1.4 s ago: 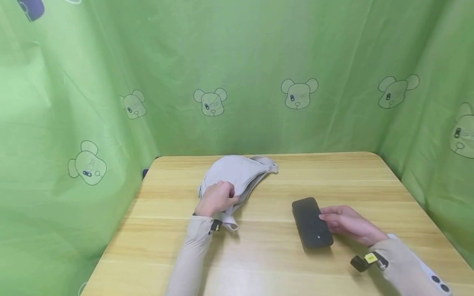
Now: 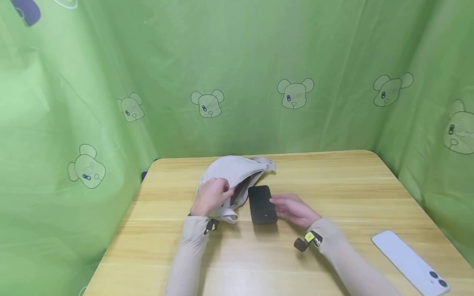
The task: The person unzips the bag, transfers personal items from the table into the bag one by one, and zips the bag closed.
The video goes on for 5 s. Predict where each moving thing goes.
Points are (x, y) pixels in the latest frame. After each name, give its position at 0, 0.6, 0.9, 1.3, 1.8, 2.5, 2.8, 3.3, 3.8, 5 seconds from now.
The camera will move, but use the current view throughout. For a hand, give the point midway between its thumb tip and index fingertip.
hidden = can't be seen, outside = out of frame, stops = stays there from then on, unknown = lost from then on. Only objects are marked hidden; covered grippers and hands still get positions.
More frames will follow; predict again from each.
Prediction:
black smartphone: (262, 205) (251, 196) (247, 194) (243, 190) (240, 190) hidden hidden hidden hidden hidden
right hand: (280, 199) (269, 192) (266, 190) (260, 186) (258, 185) (253, 186) (258, 185) (258, 181) (261, 176) (315, 182)

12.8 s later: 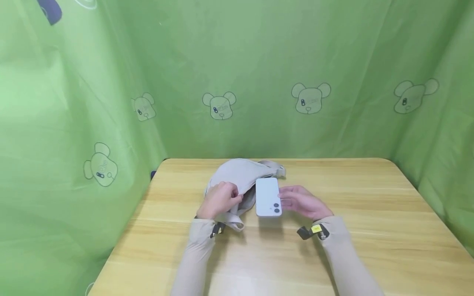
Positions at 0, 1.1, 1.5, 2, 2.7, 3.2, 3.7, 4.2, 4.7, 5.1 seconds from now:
white smartphone: (268, 197) (255, 197) (255, 196) (253, 191) (251, 189) (253, 187) (256, 190) (253, 197) (250, 192) (250, 193)
right hand: (287, 195) (272, 194) (272, 193) (269, 188) (267, 188) (268, 188) (272, 189) (270, 190) (266, 186) (267, 187)

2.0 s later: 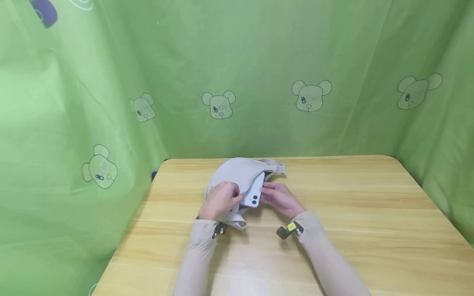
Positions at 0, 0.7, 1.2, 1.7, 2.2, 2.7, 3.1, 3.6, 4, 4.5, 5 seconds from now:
right hand: (271, 187) (268, 187) (269, 187) (273, 188) (271, 189) (267, 185) (268, 187) (266, 186) (270, 183) (264, 180) (265, 177)

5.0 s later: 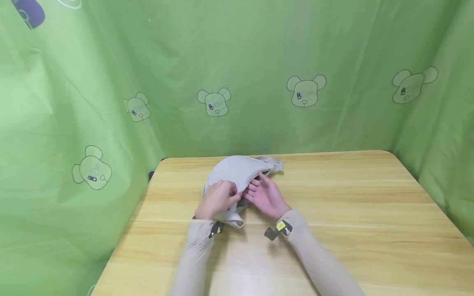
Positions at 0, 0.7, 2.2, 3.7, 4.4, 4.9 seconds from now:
light grey waist bag: (237, 173) (237, 174) (235, 183) (255, 181) (250, 180) (256, 180)
left hand: (250, 196) (250, 197) (222, 193) (236, 175) (226, 192) (224, 195)
right hand: (262, 175) (275, 175) (285, 168) (313, 203) (270, 178) (243, 201)

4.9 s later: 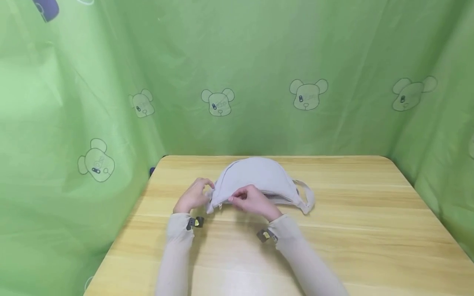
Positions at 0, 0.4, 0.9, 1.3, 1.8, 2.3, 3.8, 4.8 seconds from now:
right hand: (242, 200) (237, 208) (237, 206) stops

